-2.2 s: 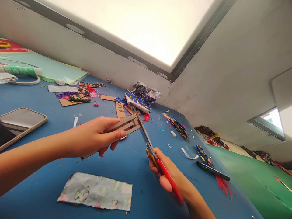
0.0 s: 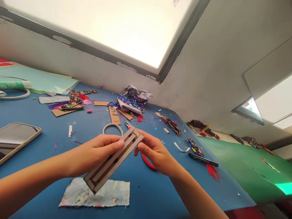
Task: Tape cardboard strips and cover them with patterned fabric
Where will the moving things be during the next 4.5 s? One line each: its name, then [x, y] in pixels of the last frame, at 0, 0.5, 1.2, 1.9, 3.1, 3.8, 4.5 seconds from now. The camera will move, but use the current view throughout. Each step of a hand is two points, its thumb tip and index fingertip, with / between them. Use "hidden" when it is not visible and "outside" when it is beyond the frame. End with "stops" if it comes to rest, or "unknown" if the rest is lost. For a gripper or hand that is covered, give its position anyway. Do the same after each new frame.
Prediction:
cardboard strip with double-sided tape: [114, 160] [134, 169] [128, 167] [127, 166] [126, 164] [126, 164] [129, 159]
left hand: [128, 140]/[127, 155] [130, 142]/[129, 145] [127, 148]/[132, 147] [127, 147]/[132, 149] [124, 148]/[130, 153] [125, 147]/[128, 155] [128, 152]/[134, 152]
right hand: [139, 144]/[127, 132] [143, 158]/[134, 136] [134, 168]/[129, 144] [132, 168]/[130, 145] [132, 172]/[129, 147] [132, 171]/[129, 148] [127, 179]/[133, 146]

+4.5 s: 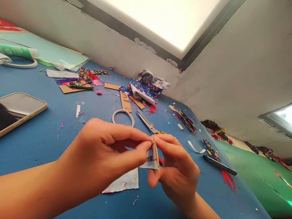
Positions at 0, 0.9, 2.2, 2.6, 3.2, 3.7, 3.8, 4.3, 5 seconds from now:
cardboard strip with double-sided tape: [152, 157] [154, 157] [169, 192] [158, 191] [151, 188] [150, 190] [150, 190] [149, 190] [142, 184]
curled white tape backing strip: hidden [149, 142] [121, 101] stops
left hand: [149, 146]/[158, 148] [145, 141]/[149, 146] [145, 145]/[149, 148] [145, 147]/[144, 151] [139, 147]/[139, 151] [141, 147]/[142, 153] [142, 147]/[141, 154] [140, 148]/[142, 151] [145, 150]/[143, 153]
right hand: [146, 181]/[160, 140] [160, 181]/[162, 133] [171, 146]/[139, 155] [160, 151]/[139, 159] [155, 147]/[136, 153] [155, 149]/[134, 152] [156, 149]/[135, 152] [156, 151]/[134, 150] [154, 158]/[141, 139]

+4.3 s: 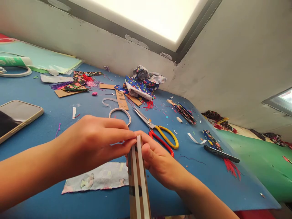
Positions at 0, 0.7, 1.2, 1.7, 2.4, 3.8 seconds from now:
cardboard strip with double-sided tape: [139, 181] [132, 175] [131, 176] [131, 166] [144, 149] [139, 147]
left hand: [130, 142]/[133, 145] [134, 143]/[133, 147] [131, 143]/[132, 147] [113, 105]/[112, 107] [132, 146]/[138, 148] [119, 136]/[128, 142]
right hand: [144, 144]/[126, 145] [141, 149]/[133, 134] [137, 159]/[131, 135] [144, 150]/[138, 129] [132, 164]/[146, 132] [135, 164]/[149, 131]

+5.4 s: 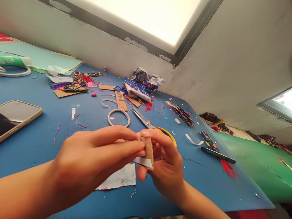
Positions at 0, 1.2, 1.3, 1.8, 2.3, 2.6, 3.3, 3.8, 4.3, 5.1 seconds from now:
cardboard strip with double-sided tape: [145, 153] [145, 150] [145, 151] [145, 150] [142, 148] [140, 145] [153, 112] [154, 119] [136, 148] [147, 172]
long white tape backing strip: hidden hidden hidden [143, 146] [140, 147] [138, 143] [100, 74] hidden hidden hidden
small white tape backing piece: hidden hidden hidden hidden hidden hidden hidden [120, 111] [121, 100] [104, 119]
right hand: [142, 164]/[144, 136] [139, 160]/[145, 135] [138, 160]/[144, 133] [137, 160]/[149, 134] [136, 159]/[147, 137] [135, 156]/[145, 137] [185, 112]/[177, 112] [182, 124]/[184, 112] [176, 127]/[153, 129] [148, 137]/[125, 130]

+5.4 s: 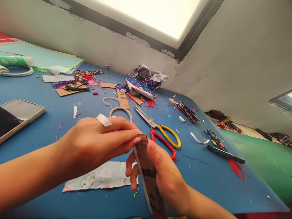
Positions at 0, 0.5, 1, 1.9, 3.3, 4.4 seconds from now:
small white tape backing piece: [104, 120] [106, 124] [107, 122] [110, 112] [108, 124] [107, 126]
left hand: [129, 142]/[138, 138] [132, 143]/[137, 140] [129, 141]/[138, 140] [137, 138]/[142, 144] [143, 136]/[142, 150] [141, 135]/[142, 151]
right hand: [149, 138]/[125, 149] [147, 137]/[121, 139] [150, 135]/[123, 146] [151, 139]/[129, 160] [152, 141]/[123, 145] [155, 143]/[122, 138]

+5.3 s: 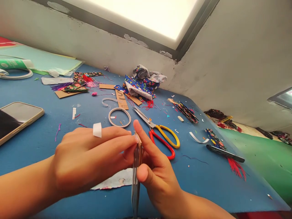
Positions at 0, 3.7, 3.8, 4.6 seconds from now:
cardboard strip with double-sided tape: [136, 175] [159, 152] [160, 158] [146, 163]
left hand: [130, 145]/[130, 153] [118, 194]/[105, 171] [149, 155]/[142, 131] [144, 150]/[138, 130]
right hand: [139, 165]/[134, 123] [170, 114]/[151, 106] [171, 114]/[151, 106] [149, 125]/[134, 116]

